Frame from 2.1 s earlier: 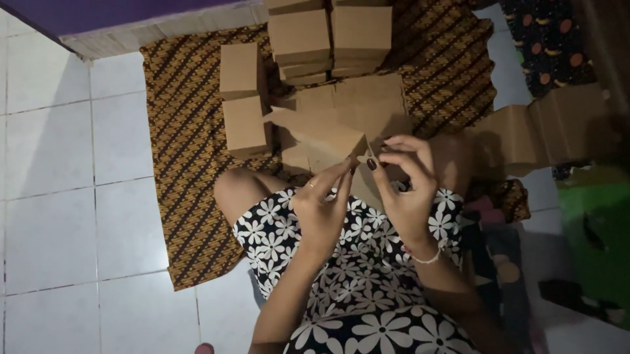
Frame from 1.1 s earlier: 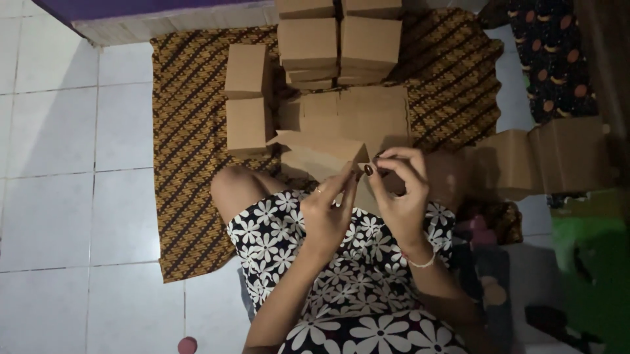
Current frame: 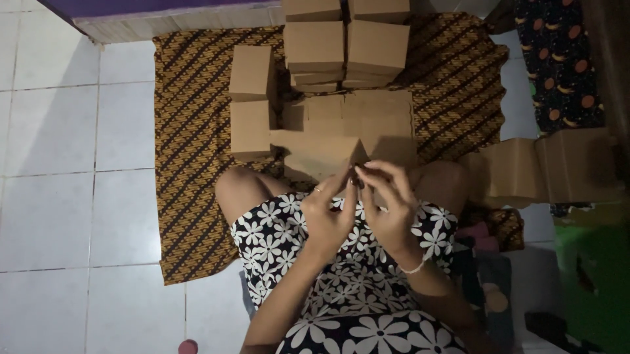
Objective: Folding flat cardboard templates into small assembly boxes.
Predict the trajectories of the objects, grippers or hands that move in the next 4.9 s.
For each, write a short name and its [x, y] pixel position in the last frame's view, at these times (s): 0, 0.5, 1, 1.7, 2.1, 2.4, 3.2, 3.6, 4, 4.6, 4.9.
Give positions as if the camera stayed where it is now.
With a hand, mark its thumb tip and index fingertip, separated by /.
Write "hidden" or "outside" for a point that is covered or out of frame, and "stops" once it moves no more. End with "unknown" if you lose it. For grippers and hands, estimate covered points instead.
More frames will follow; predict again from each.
brown cardboard box template: [335, 160] [336, 153] [363, 170] [359, 200] [353, 189] [355, 186] [349, 188] [348, 188] [344, 187] [341, 183] [336, 181]
left hand: [355, 180]/[353, 165] [351, 176]/[349, 168] [395, 217]/[395, 211] [337, 178]/[342, 194] [363, 196]/[367, 204] [373, 199]/[375, 207] [376, 185]/[385, 194] [377, 181]/[387, 186] [374, 178]/[384, 182] [369, 174]/[379, 178] [367, 174]/[375, 175]
right hand: [363, 178]/[356, 172] [366, 188]/[363, 175] [372, 186]/[390, 139] [372, 200]/[370, 162] [363, 176]/[383, 179] [379, 175]/[385, 174] [389, 172]/[398, 175] [388, 167]/[398, 169] [387, 167]/[393, 169] [383, 167]/[390, 167] [380, 166]/[391, 168]

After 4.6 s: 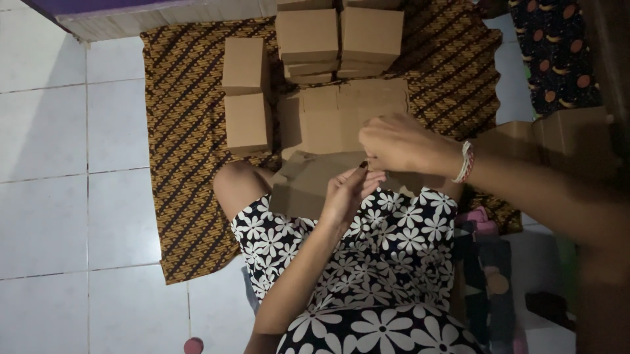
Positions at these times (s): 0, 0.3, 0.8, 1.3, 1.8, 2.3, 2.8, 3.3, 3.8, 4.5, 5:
brown cardboard box template: [337, 175] [332, 173] [328, 172] [312, 168] [316, 139] [317, 146] [330, 133] [345, 133] [340, 136] [318, 137] [319, 135]
left hand: [365, 165]/[375, 168] [362, 165]/[371, 165] [354, 163]/[362, 162] [327, 154]/[329, 153] [266, 156]/[271, 156] [238, 157]/[245, 152] [296, 148]/[301, 155] [335, 151]/[345, 173] [338, 157]/[337, 154] [342, 156]/[335, 144] [349, 158]/[345, 148]
right hand: [379, 157]/[385, 157] [376, 156]/[387, 157] [367, 158]/[379, 161] [363, 172]/[343, 163] [380, 158]/[388, 117] [385, 143]/[386, 139] [384, 139]/[385, 137] [384, 141]/[382, 142] [384, 142]/[381, 144] [380, 147]/[381, 145] [362, 153]/[363, 152]

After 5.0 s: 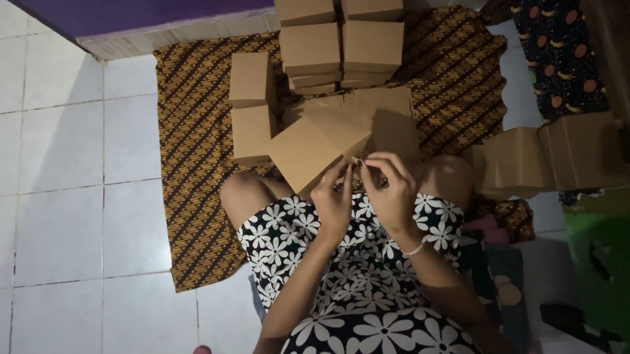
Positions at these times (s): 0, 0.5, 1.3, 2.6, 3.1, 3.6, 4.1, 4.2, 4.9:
brown cardboard box template: [320, 148] [314, 149] [315, 148] [334, 158] [342, 200] [307, 195] [315, 165] [313, 164] [318, 155]
left hand: [351, 169]/[346, 159] [347, 172]/[343, 157] [346, 174]/[343, 159] [276, 163]/[275, 152] [265, 174]/[283, 179] [299, 192]/[300, 188] [332, 190]/[316, 164] [355, 190]/[320, 159] [342, 177]/[340, 182]
right hand: [363, 164]/[363, 163] [364, 164]/[365, 162] [354, 167]/[353, 166] [402, 165]/[392, 153] [396, 163]/[402, 138] [378, 159]/[390, 176] [375, 157]/[371, 156] [373, 159]/[368, 157] [358, 175]/[348, 167]

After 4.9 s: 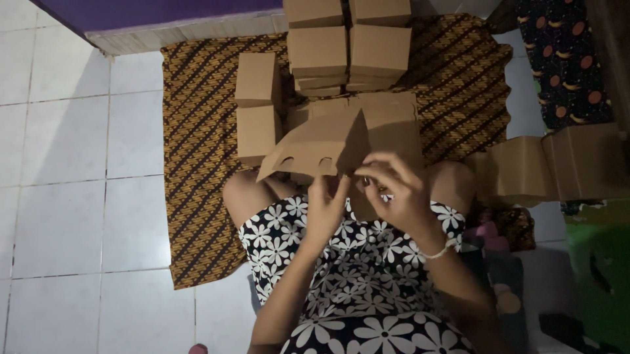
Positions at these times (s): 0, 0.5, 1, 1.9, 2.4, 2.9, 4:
brown cardboard box template: [325, 155] [323, 160] [336, 178] [334, 174] [335, 174] [334, 173] [327, 173]
left hand: [348, 178]/[345, 182] [362, 184]/[353, 169] [350, 174]/[356, 184] [342, 175]/[349, 170] [343, 171]/[349, 166] [343, 166]/[336, 158] [339, 182]/[337, 161]
right hand: [364, 176]/[354, 168] [353, 164]/[351, 162] [361, 156]/[368, 156] [354, 163]/[362, 162] [356, 162]/[363, 162] [354, 163]/[363, 164] [356, 172]/[356, 174]

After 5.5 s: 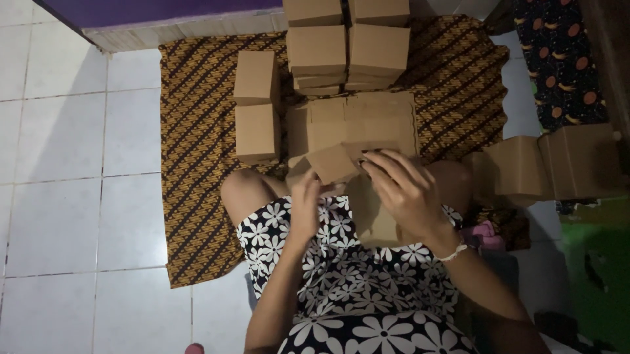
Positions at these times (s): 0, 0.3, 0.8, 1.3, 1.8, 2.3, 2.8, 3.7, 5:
brown cardboard box template: [354, 182] [354, 182] [356, 182] [355, 182] [355, 183] [356, 183] [354, 181] [350, 172] [323, 147]
left hand: [318, 181]/[326, 170] [321, 169]/[326, 175] [310, 170]/[312, 161] [340, 177]/[337, 167] [351, 181]/[348, 168] [349, 180]/[350, 170] [347, 179]/[349, 169] [355, 181]/[352, 168] [354, 179]/[360, 177]
right hand: [371, 165]/[366, 162] [370, 168]/[363, 165] [378, 161]/[371, 157] [376, 163]/[372, 162] [369, 167]/[372, 171] [370, 163]/[372, 164] [365, 168]/[364, 165] [360, 173]/[363, 173] [390, 164]/[392, 143]

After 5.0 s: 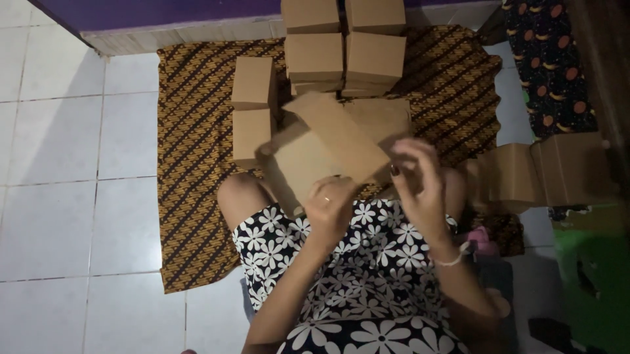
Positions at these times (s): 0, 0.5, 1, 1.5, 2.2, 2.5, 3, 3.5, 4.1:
brown cardboard box template: [323, 149] [350, 165] [346, 197] [344, 198] [341, 195] [341, 195] [335, 183] [334, 176] [333, 169]
left hand: [353, 181]/[359, 179] [399, 205]/[403, 198] [331, 155]/[354, 159] [324, 153]/[334, 158] [323, 151]/[321, 162] [323, 153]/[321, 164] [332, 148]/[338, 161] [354, 166]/[363, 180] [370, 174]/[355, 167]
right hand: [389, 167]/[391, 147] [391, 154]/[406, 112] [378, 172]/[361, 151] [386, 179]/[363, 163] [387, 185]/[365, 176] [388, 185]/[366, 178] [371, 189]/[363, 164] [367, 168]/[367, 161] [372, 148]/[371, 151]

